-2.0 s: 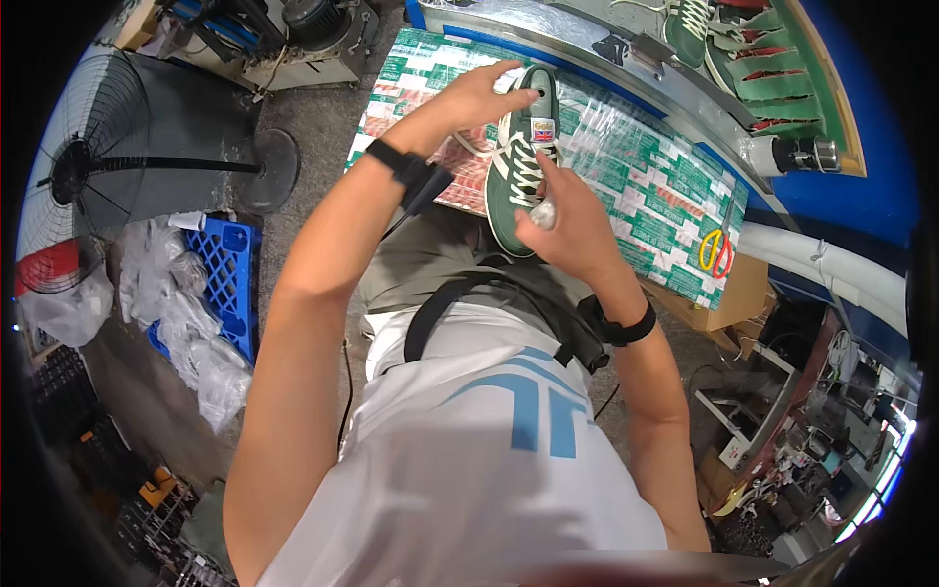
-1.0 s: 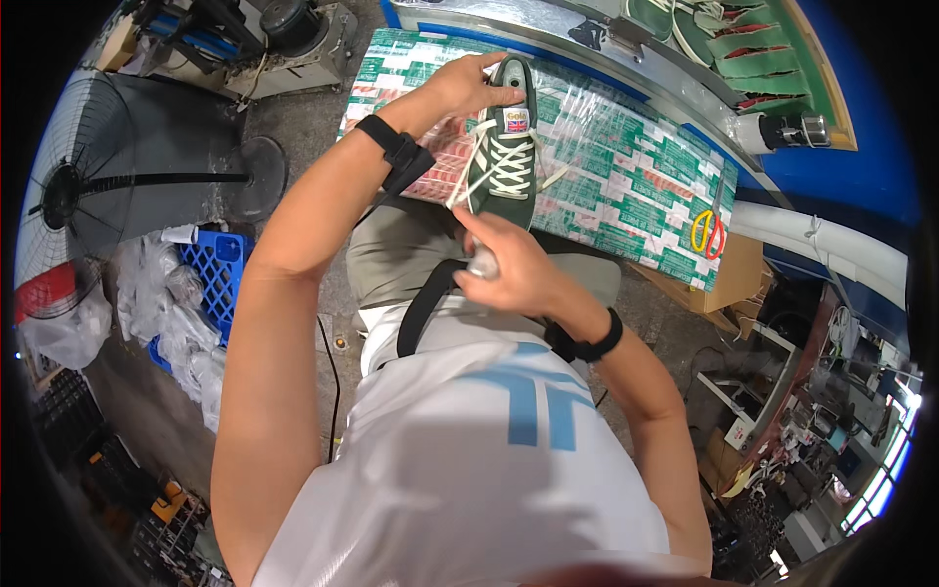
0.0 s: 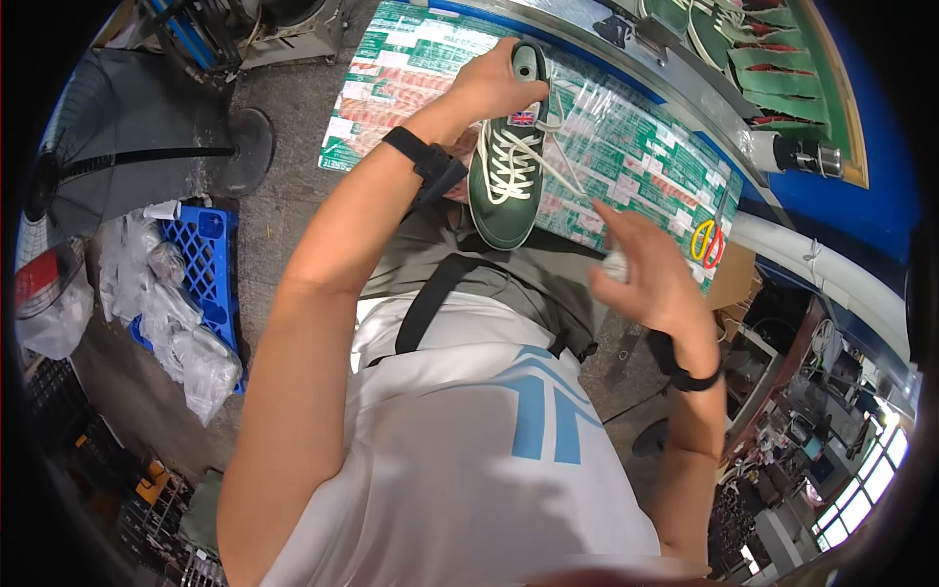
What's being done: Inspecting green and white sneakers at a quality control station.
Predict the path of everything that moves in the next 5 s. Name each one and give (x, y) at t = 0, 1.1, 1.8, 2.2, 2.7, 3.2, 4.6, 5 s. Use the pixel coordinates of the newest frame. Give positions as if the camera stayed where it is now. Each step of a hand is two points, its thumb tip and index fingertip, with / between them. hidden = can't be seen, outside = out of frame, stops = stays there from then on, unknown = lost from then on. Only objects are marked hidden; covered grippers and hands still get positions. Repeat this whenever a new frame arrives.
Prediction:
green and white sneaker: (509, 150) (507, 147) (507, 149) (493, 153) (452, 144) (352, 30) outside outside
green and white sneaker: (665, 13) (665, 13) (665, 13) (665, 13) (665, 13) (665, 13) (558, 56) (518, 147)
hand tool with white wrapped handle: (615, 264) (526, 227) (520, 236) (533, 247) (517, 189) (585, 186) (581, 184) (599, 184)
left hand: (544, 90)/(521, 49) (550, 95)/(517, 45) (554, 91)/(521, 41) (544, 92)/(520, 49) (477, 78)/(476, 82) outside (539, 53)/(511, 19) (520, 148)/(481, 98)
right hand: (589, 272)/(594, 196) (511, 231)/(535, 156) (500, 240)/(527, 169) (501, 255)/(527, 178) (508, 188)/(540, 145) (567, 180)/(593, 153) (573, 181)/(593, 165) (582, 177)/(610, 151)

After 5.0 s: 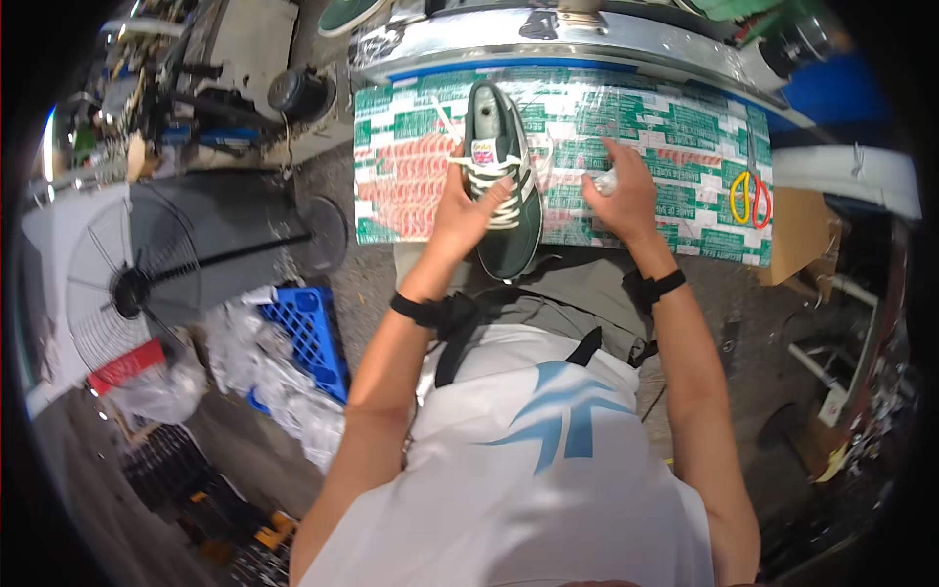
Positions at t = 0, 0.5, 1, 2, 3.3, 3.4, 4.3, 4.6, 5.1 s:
green and white sneaker: (500, 179) (504, 177) (509, 172) (509, 184) (513, 184) (510, 183) (469, 177) (424, 136) outside
hand tool with white wrapped handle: (606, 182) (508, 237) (458, 279) (526, 261) (560, 271) (533, 249) (519, 232) (534, 206) (618, 190)
left hand: (507, 178)/(466, 143) (481, 122)/(449, 92) (509, 123)/(485, 94) (527, 112)/(496, 85) (526, 110)/(480, 80) (529, 110)/(485, 83) (454, 154)/(448, 143) (419, 138)/(401, 120) (404, 4)/outside
right hand: (588, 181)/(604, 144) (499, 239)/(495, 168) (444, 290)/(443, 234) (514, 266)/(513, 189) (522, 288)/(525, 217) (517, 255)/(519, 188) (497, 238)/(506, 191) (519, 214)/(529, 166) (609, 186)/(625, 154)

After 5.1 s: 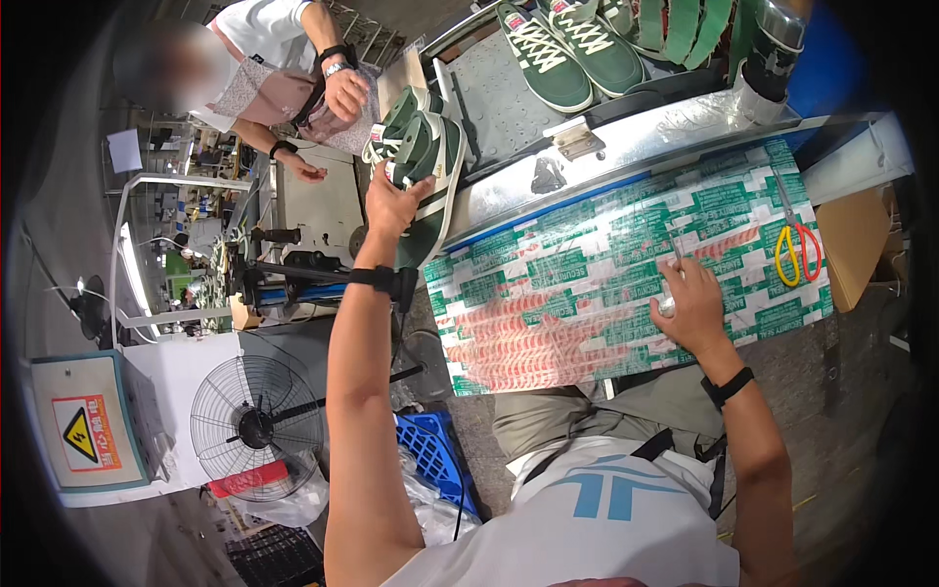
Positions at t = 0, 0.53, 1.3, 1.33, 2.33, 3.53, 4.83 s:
green and white sneaker: (427, 183) (427, 189) (398, 145) (398, 145) hidden hidden hidden
green and white sneaker: (544, 59) (544, 59) (544, 59) (544, 59) (544, 59) (457, 287) (528, 341)
hand tool with white wrapped handle: (666, 304) (665, 308) (659, 312) (659, 313) (663, 307) (668, 300) (551, 382)
left hand: (429, 182)/(395, 163) (439, 193)/(398, 177) (484, 103)/(454, 92) (505, 87)/(470, 79) (475, 84)/(438, 87) (474, 293)/(447, 258) (530, 288)/(508, 269)
right hand: (659, 301)/(665, 266) (660, 300)/(663, 271) (656, 308)/(662, 279) (657, 308)/(662, 279) (655, 303)/(662, 276) (661, 293)/(665, 269) (538, 390)/(523, 335)

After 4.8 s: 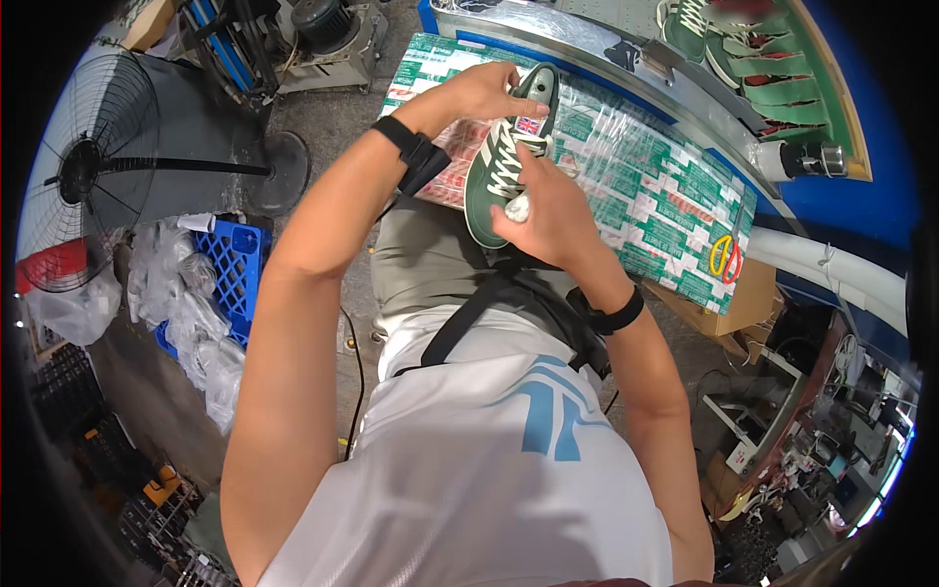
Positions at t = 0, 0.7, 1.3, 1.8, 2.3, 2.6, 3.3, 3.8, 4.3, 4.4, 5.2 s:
green and white sneaker: (509, 156) (515, 148) (511, 156) (508, 158) (512, 161) (511, 160) (504, 160) (482, 132) outside outside outside
green and white sneaker: (684, 29) (684, 29) (684, 29) (684, 29) (684, 29) (684, 29) (684, 29) (684, 29) (684, 29) (684, 29) (652, 4)
hand tool with white wrapped handle: (518, 207) (478, 215) (526, 203) (588, 302) (546, 255) (546, 256) (557, 247) (552, 203) (609, 210) stops
left hand: (544, 112)/(512, 88) (545, 119)/(522, 88) (563, 124)/(537, 62) (550, 117)/(533, 65) (553, 131)/(533, 71) (558, 131)/(542, 73) (557, 132)/(529, 71) (480, 123)/(460, 112) outside outside (661, 0)/outside
right hand: (497, 209)/(519, 143) (448, 234)/(462, 175) (508, 206)/(542, 143) (558, 305)/(582, 232) (527, 257)/(552, 189) (520, 255)/(550, 185) (530, 252)/(552, 191) (538, 198)/(570, 159) (598, 204)/(639, 166) (599, 203)/(641, 168) (594, 204)/(631, 168)

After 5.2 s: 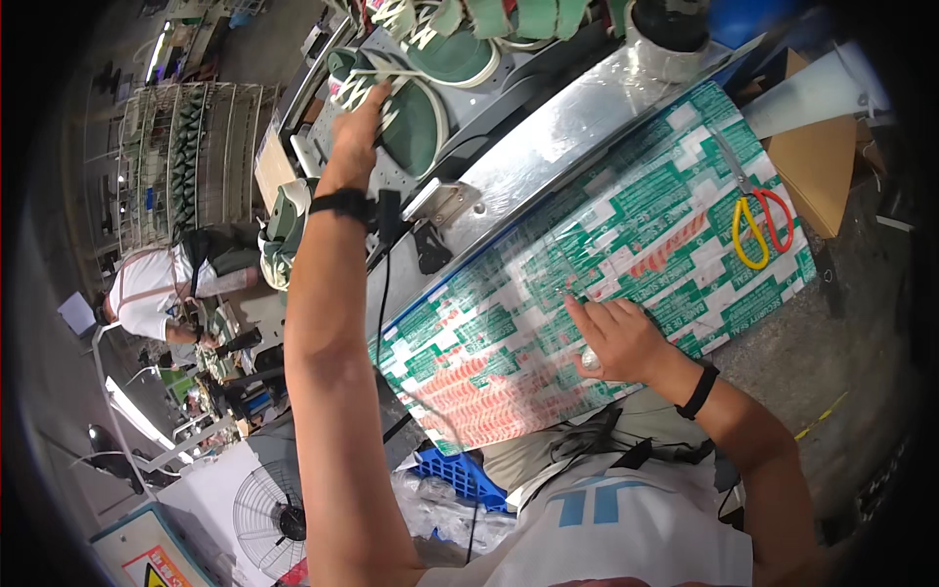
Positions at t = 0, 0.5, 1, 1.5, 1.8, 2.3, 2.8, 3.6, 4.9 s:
green and white sneaker: (393, 110) (354, 167) (442, 407) (501, 384) (497, 394) (502, 379) (512, 364) (521, 356) (503, 376)
hand tool with white wrapped handle: (590, 355) (590, 342) (596, 333) (607, 369) (547, 421) (524, 438) (536, 471) (543, 470) (550, 391)
left hand: (396, 79)/(390, 91) (347, 154)/(338, 154) (442, 413)/(411, 381) (478, 390)/(471, 378) (450, 390)/(442, 382) (468, 352)/(431, 307) (481, 335)/(435, 298) (477, 317)/(436, 302) (464, 330)/(430, 299)
right hand: (586, 347)/(577, 293) (581, 344)/(572, 290) (583, 335)/(576, 279) (588, 384)/(586, 334) (534, 437)/(515, 394) (513, 446)/(482, 405) (525, 475)/(493, 438) (541, 465)/(496, 437) (539, 402)/(535, 354)

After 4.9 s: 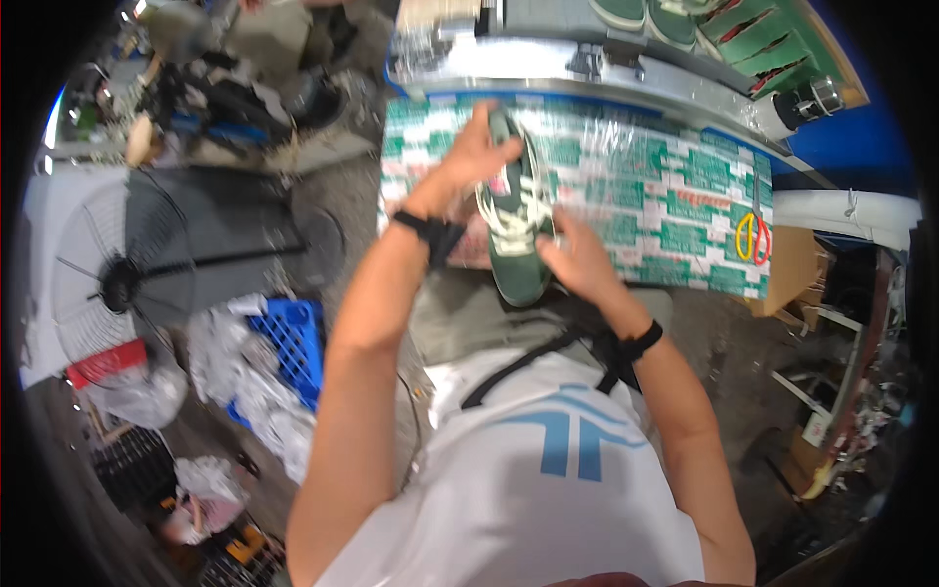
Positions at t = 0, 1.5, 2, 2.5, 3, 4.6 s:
green and white sneaker: (514, 208) outside outside outside hidden hidden
green and white sneaker: (619, 12) outside outside (510, 200) (524, 210) (525, 209)
hand tool with white wrapped handle: (556, 242) (605, 245) (603, 247) (617, 226) (609, 269) (545, 268)
left hand: (521, 142)/(493, 109) outside outside (539, 226)/(505, 187) (501, 182)/(497, 177) (561, 146)/(523, 110)
right hand: (543, 245)/(562, 203) (601, 238)/(610, 214) (599, 245)/(610, 219) (608, 221)/(620, 195) (584, 272)/(621, 211) (527, 276)/(542, 203)

